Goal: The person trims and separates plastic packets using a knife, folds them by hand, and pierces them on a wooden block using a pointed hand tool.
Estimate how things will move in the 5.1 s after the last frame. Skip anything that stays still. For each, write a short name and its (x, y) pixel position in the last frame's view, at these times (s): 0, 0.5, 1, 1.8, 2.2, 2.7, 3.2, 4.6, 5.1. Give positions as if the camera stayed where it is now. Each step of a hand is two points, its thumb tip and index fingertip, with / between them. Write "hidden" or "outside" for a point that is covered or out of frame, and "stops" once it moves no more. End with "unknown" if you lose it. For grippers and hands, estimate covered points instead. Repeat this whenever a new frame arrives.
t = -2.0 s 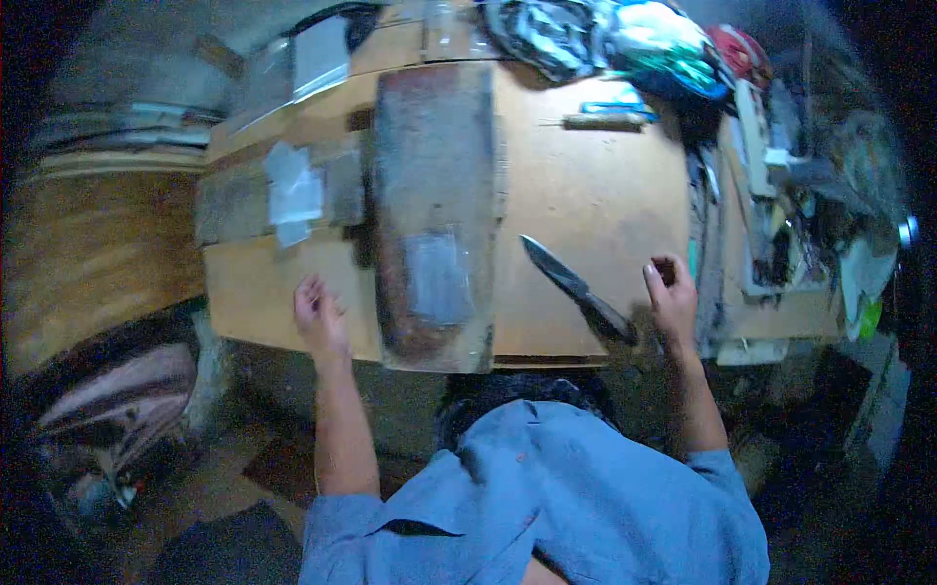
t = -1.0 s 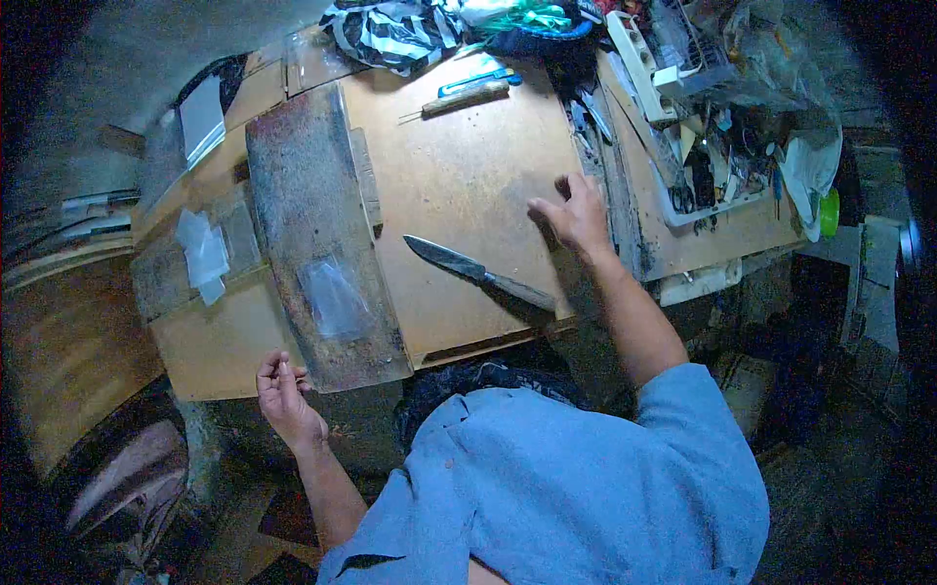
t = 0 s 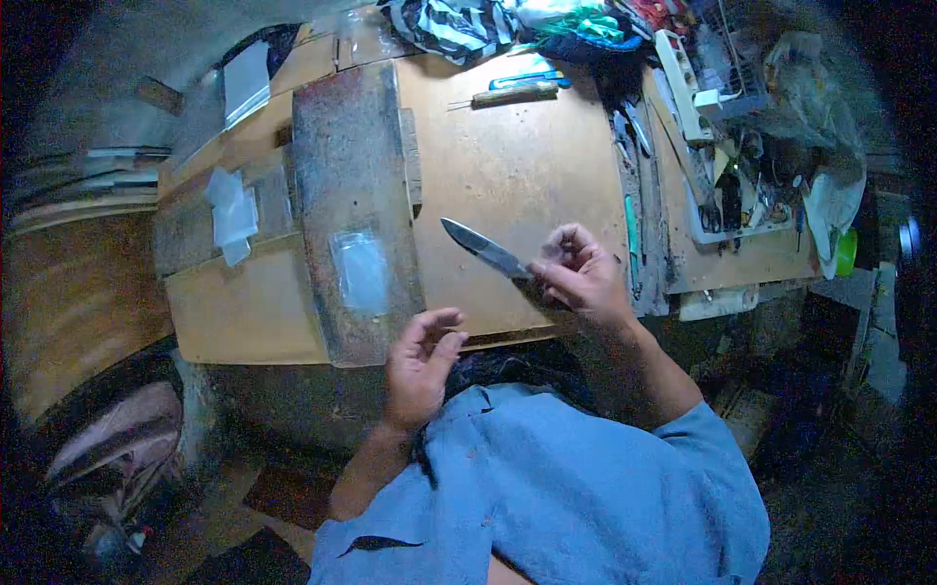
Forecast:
thin clear plastic sheets: (533, 263) (472, 336) (448, 347) (457, 348) (464, 348) (466, 351) (466, 354) (479, 361) (474, 381)
left hand: (458, 337)/(454, 312) (455, 347)/(463, 353) (422, 334)/(429, 334) (431, 332)/(437, 331) (439, 335)/(443, 333) (439, 339)/(447, 339) (439, 344)/(447, 343) (472, 378)/(478, 375) (466, 394)/(465, 391)
right hand: (536, 265)/(549, 255) (486, 332)/(488, 295) (473, 353)/(471, 346) (587, 216)/(603, 200) (592, 217)/(602, 210) (584, 216)/(596, 202) (582, 209)/(594, 198) (497, 344)/(488, 326) (472, 362)/(466, 353)

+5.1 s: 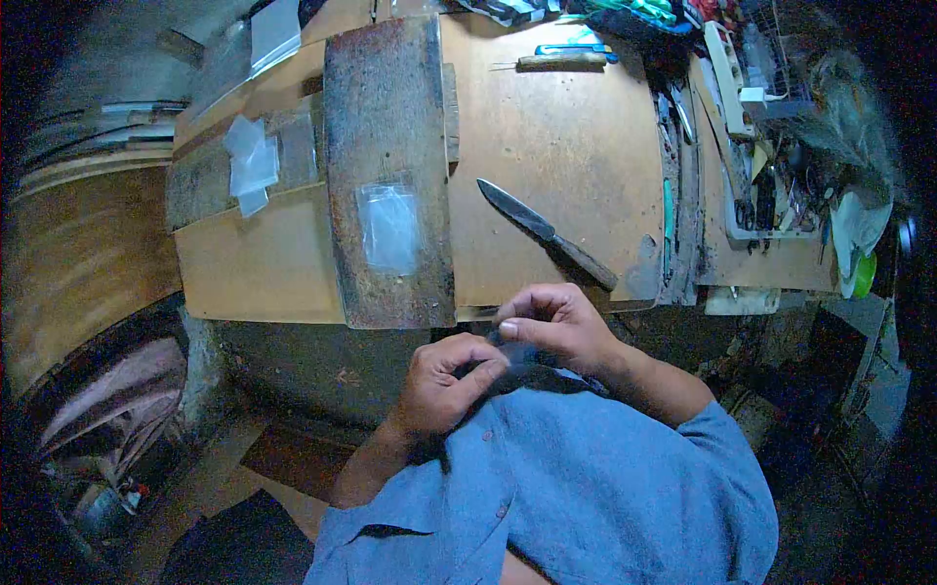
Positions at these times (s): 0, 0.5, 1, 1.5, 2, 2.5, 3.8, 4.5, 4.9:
thin clear plastic sheets: (508, 352) (483, 345) (484, 322) (494, 333) (500, 333) (506, 332) (435, 353) (323, 336) (312, 299)
left hand: (497, 366)/(497, 363) (464, 315)/(473, 318) (476, 316)/(489, 316) (469, 319)/(476, 319) (475, 317)/(484, 317) (478, 317)/(487, 319) (421, 364)/(426, 364) (307, 325)/(319, 324) (295, 306)/(302, 295)
right hand: (508, 332)/(502, 321) (504, 337)/(498, 332) (495, 309)/(495, 278) (603, 201)/(628, 181) (612, 191)/(625, 183) (618, 196)/(625, 200) (423, 297)/(426, 301) (301, 320)/(304, 311) (286, 289)/(292, 253)

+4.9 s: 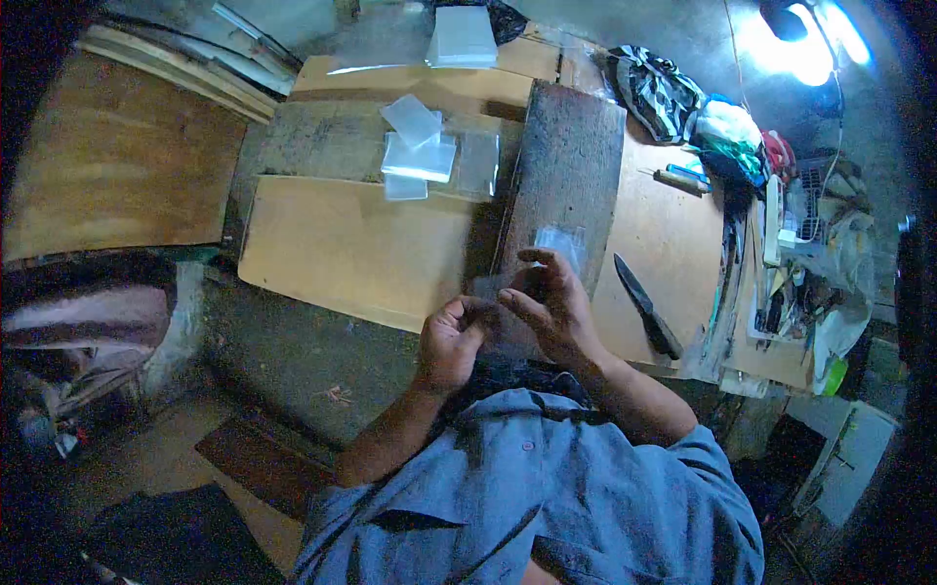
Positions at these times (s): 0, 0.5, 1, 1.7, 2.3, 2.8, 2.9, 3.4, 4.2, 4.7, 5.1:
stack of translucent plastic packets: (559, 249) (559, 249) (559, 249) (559, 249) (559, 249) (559, 249) (559, 249) (581, 274) (592, 279) (595, 282) (600, 297)
thin clear plastic sheets: (501, 310) (466, 172) (465, 162) stops
left hand: (488, 312)/(493, 303) (465, 167)/(462, 170) (465, 169)/(453, 149) (526, 303)/(519, 258) (550, 313)/(540, 263) (557, 314)/(549, 266) (560, 315)/(550, 266) (566, 320)/(568, 273) (572, 324)/(578, 280) (579, 325)/(585, 282) (585, 314)/(578, 268)
right hand: (507, 293)/(520, 262) (578, 300)/(590, 281) (574, 303)/(586, 283) (587, 302)/(607, 286) (586, 285)/(602, 275) (604, 282)/(602, 275) (602, 282)/(597, 276) (598, 278)/(604, 270) (602, 279)/(604, 273) (606, 283)/(607, 280) (613, 297)/(612, 296)

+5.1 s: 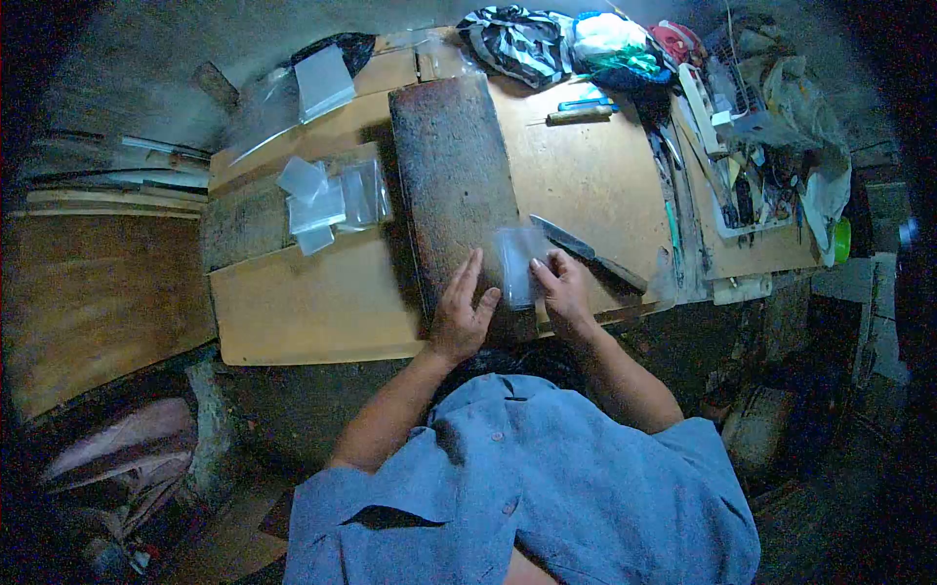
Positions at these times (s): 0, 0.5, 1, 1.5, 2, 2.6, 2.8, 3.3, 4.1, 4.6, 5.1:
stack of translucent plastic packets: (520, 266) (483, 300) (484, 302) (478, 313) (481, 308) (486, 301) (486, 304) (479, 294) (496, 324) (503, 327) (509, 323)
left hand: (499, 290)/(475, 249) (482, 287)/(487, 284) (467, 287)/(472, 285) (479, 289)/(480, 279) (456, 296)/(454, 292) (475, 303)/(471, 292) (476, 309)/(471, 294) (463, 288)/(467, 282) (486, 311)/(489, 306) (499, 319)/(499, 311) (510, 316)/(511, 308)
right hand: (534, 261)/(535, 260) (498, 298)/(499, 294) (495, 292)/(494, 287) (487, 302)/(486, 292) (500, 307)/(503, 297) (509, 298)/(510, 278) (500, 305)/(503, 281) (499, 291)/(501, 281) (511, 320)/(512, 288) (523, 330)/(523, 302) (537, 314)/(538, 295)

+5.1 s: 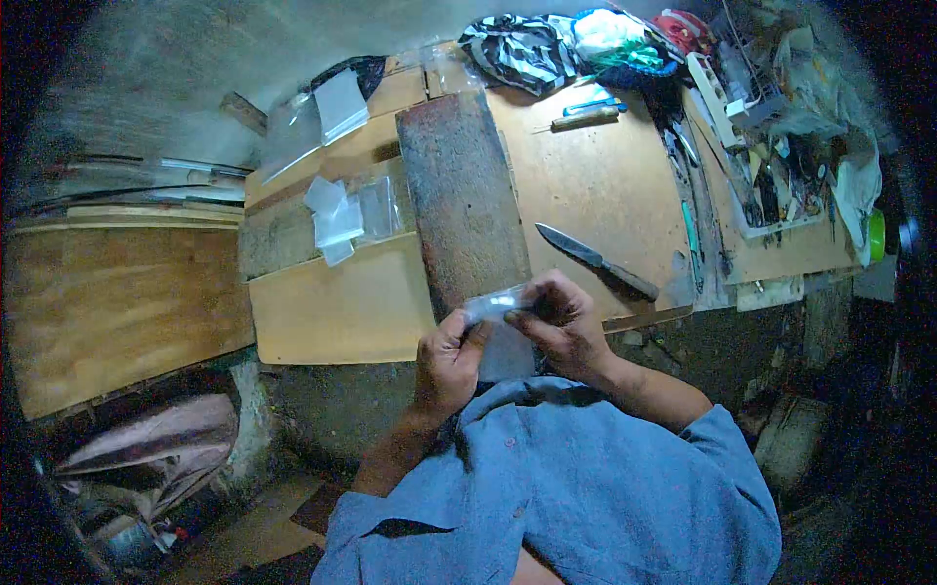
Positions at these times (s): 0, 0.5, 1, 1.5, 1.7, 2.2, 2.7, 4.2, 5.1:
stack of translucent plastic packets: (502, 331) (517, 321) (542, 317) (517, 306) (504, 299) (460, 251) (462, 261) (502, 331) (496, 306)
left hand: (486, 324)/(490, 317) (505, 311)/(507, 302) (529, 312)/(529, 298) (513, 314)/(506, 300) (487, 320)/(473, 303) (390, 339)/(383, 326) (395, 345)/(386, 328) (493, 322)/(490, 311) (481, 300)/(482, 289)
right hand: (512, 322)/(513, 304) (528, 306)/(522, 296) (556, 307)/(551, 298) (535, 314)/(530, 303) (520, 286)/(514, 279) (486, 255)/(482, 246) (486, 263)/(482, 253) (523, 325)/(521, 291) (507, 310)/(499, 296)

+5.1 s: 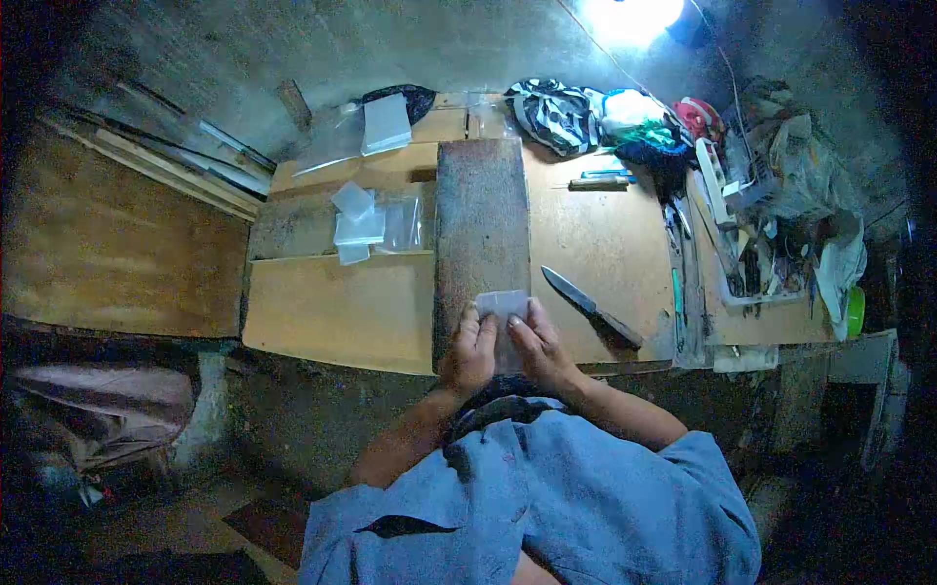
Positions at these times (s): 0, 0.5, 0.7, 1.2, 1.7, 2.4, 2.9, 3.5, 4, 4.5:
stack of translucent plastic packets: (502, 322) (501, 337) (498, 334) (510, 340) (508, 358) (512, 362) (505, 346) (503, 357) (509, 351) (511, 359)
left hand: (488, 316)/(488, 309) (503, 313)/(525, 298) (493, 302)/(523, 292) (500, 327)/(511, 316) (483, 335)/(500, 323) (510, 328)/(509, 321) (500, 330)/(500, 322) (483, 347)/(498, 332) (501, 332)/(503, 327) (511, 338)/(514, 330)
right hand: (515, 321)/(509, 310) (510, 328)/(506, 314) (510, 340)/(507, 329) (521, 331)/(522, 325) (527, 333)/(525, 331) (515, 320)/(502, 302) (522, 332)/(517, 315) (531, 348)/(524, 335) (530, 339)/(520, 331) (522, 319)/(504, 304)

